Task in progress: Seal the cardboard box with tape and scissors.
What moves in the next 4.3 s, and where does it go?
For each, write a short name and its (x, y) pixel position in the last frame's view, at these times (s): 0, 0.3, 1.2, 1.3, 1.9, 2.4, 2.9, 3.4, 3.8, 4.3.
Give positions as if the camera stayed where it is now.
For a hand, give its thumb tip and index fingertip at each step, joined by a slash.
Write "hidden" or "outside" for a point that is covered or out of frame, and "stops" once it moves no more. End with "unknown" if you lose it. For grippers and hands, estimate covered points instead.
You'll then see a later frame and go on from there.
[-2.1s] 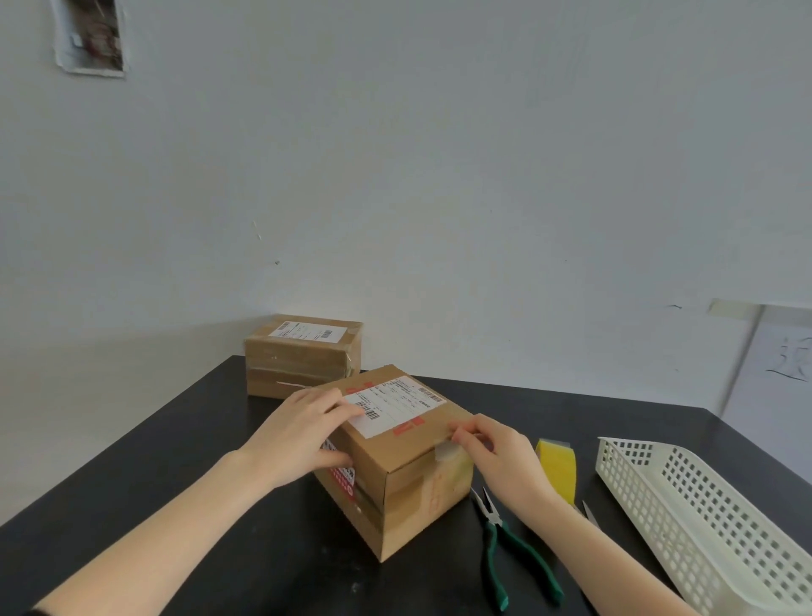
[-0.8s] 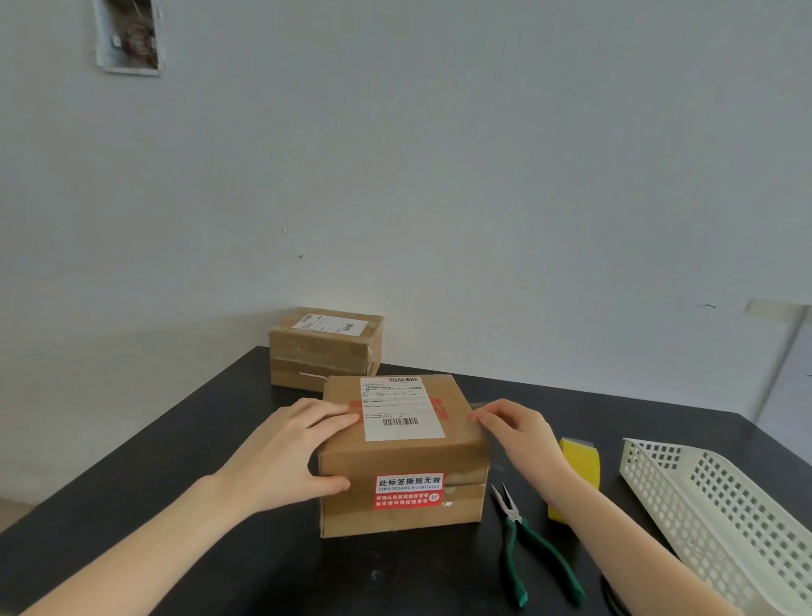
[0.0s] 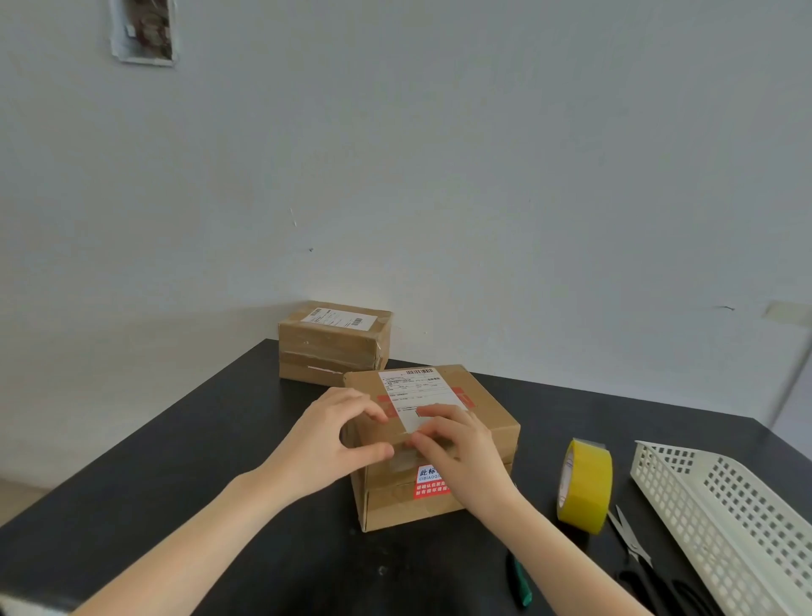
cardboard box with red sticker: (429, 445) (429, 445) (429, 445) (429, 445) (429, 445) (429, 445) (429, 445) (429, 445) (430, 446) (425, 425)
left hand: (396, 448)/(390, 421) (390, 439)/(385, 439) (392, 437)/(383, 441) (393, 439)/(383, 441) (406, 460)/(391, 425) (407, 437)/(384, 402) (397, 420)/(374, 386) (391, 425)/(370, 384) (395, 400)/(377, 377) (530, 393)/(532, 391)
right hand: (413, 431)/(406, 440) (410, 433)/(404, 438) (399, 451)/(421, 457) (400, 451)/(422, 458) (400, 442)/(429, 448) (407, 426)/(424, 436) (406, 413)/(424, 425) (395, 411)/(424, 419) (427, 393)/(430, 406) (574, 433)/(600, 418)

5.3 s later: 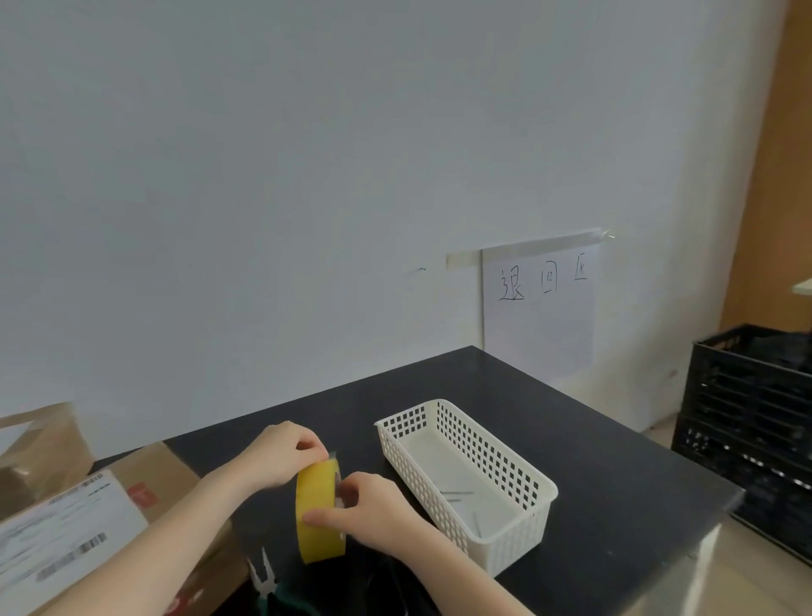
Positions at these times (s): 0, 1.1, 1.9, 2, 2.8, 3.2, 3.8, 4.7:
black-handled scissors: (393, 587) (393, 587) (393, 587) (393, 587) (393, 587) (393, 587) (393, 574) (369, 472)
strip of clear tape: hidden (312, 440) (313, 432) (312, 432) (304, 420) (296, 420) (298, 426) (299, 431)
left hand: (327, 449)/(329, 454) (307, 418)/(307, 423) (307, 402)/(306, 408) (307, 399)/(306, 406) (298, 381)/(300, 390) (288, 372)/(291, 383) (297, 390)/(299, 390) (295, 390)/(297, 390)
right hand: (304, 509)/(336, 484) (304, 475)/(322, 481) (312, 481)/(318, 496) (309, 477)/(317, 493) (312, 489)/(313, 506) (298, 480)/(319, 494) (370, 561)/(391, 538) (372, 478)/(380, 452)

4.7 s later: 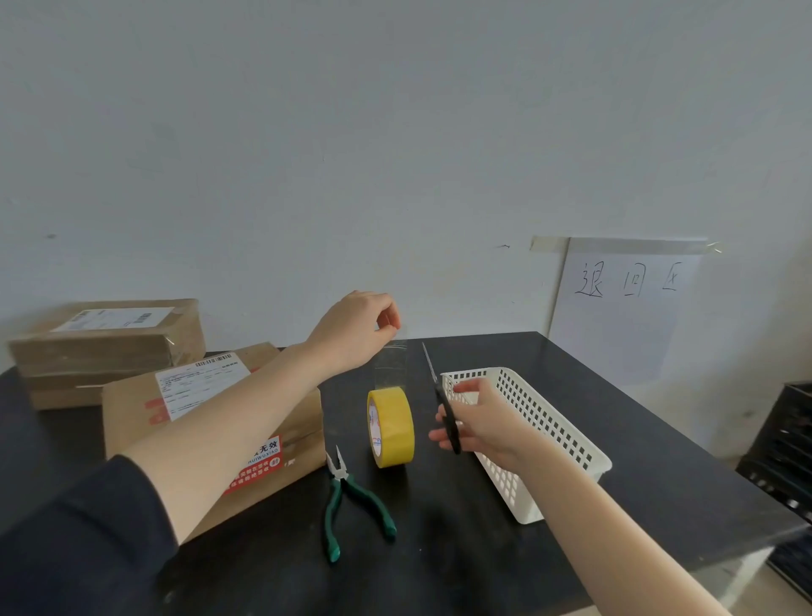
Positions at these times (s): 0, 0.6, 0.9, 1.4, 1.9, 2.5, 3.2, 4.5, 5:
black-handled scissors: (443, 404) (484, 363) (475, 367) (445, 364) (441, 364) (439, 365) (426, 387) (424, 483) (383, 522)
strip of clear tape: (391, 356) (392, 353) (394, 351) (391, 349) (392, 349) (395, 351) (384, 354) (327, 432) (311, 426)
left hand: (394, 321)/(395, 322) (394, 321)/(396, 323) (396, 320)/(397, 321) (394, 321)/(395, 322) (396, 322)/(398, 323) (397, 314)/(399, 318) (385, 327)/(387, 331) (322, 399)/(327, 401) (306, 389)/(312, 391)
right hand: (443, 410)/(451, 393) (477, 390)/(492, 339) (479, 399)/(479, 342) (451, 396)/(451, 342) (452, 388)/(451, 347) (436, 405)/(453, 351) (424, 388)/(446, 387) (427, 459)/(442, 453) (358, 394)/(361, 387)

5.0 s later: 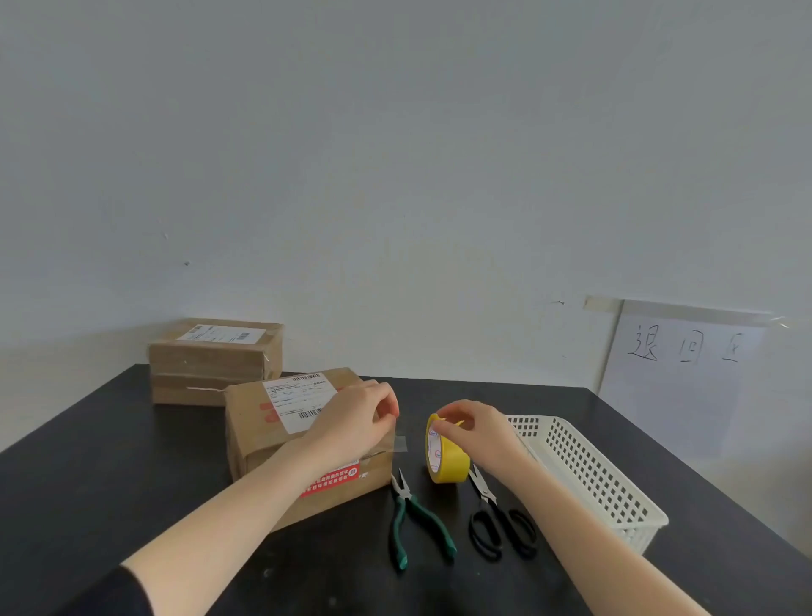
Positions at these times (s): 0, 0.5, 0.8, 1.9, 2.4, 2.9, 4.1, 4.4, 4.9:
cardboard box with red sticker: (307, 443) (307, 443) (310, 451) (295, 442) (324, 443) stops
strip of clear tape: (395, 441) (381, 420) (379, 423) (357, 386) (338, 424) (326, 449) (328, 444) (329, 439) hidden
left hand: (393, 408)/(397, 411) (376, 401)/(382, 401) (309, 388)/(325, 382) (291, 452)/(281, 414) (313, 471)/(319, 417) (323, 456)/(320, 424) (335, 449)/(314, 435) (334, 452)/(313, 433) (335, 459)/(311, 412)
right hand: (433, 419)/(435, 414) (384, 420)/(385, 421) (381, 425)/(385, 426) (359, 389)/(357, 395) (345, 409)/(344, 414) (333, 437)/(335, 441) (331, 437)/(340, 413) (326, 439)/(339, 411) (330, 412)/(343, 401)

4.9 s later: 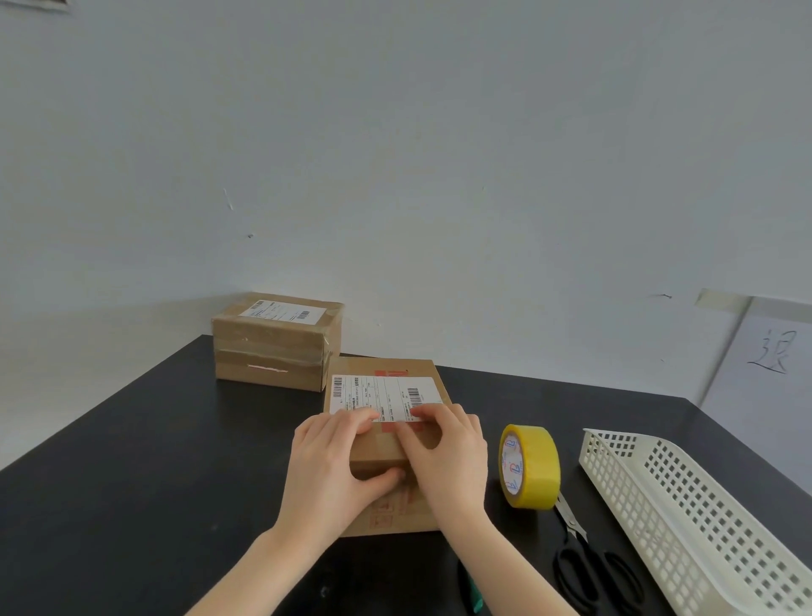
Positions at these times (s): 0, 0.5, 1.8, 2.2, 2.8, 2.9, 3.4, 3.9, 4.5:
cardboard box with red sticker: (387, 447) (387, 447) (358, 463) (354, 469) (345, 463) stops
yellow tape roll: (529, 467) (529, 467) (529, 467) (529, 467) (529, 467) (529, 467) (529, 467) (525, 466) (518, 485)
left hand: (402, 473)/(377, 415) (392, 466)/(380, 446) (285, 421)/(303, 410) (283, 416)/(271, 387) (282, 407)/(268, 387) (280, 401)/(273, 388) (284, 385)/(278, 363) (312, 409)/(309, 395) (310, 406)/(309, 395)
right hand: (398, 417)/(411, 404) (408, 415)/(412, 406) (398, 429)/(388, 430) (423, 399)/(419, 381) (415, 441)/(427, 420) (410, 448)/(424, 428) (521, 409)/(530, 393) (519, 451)/(521, 450) (512, 501)/(496, 472)

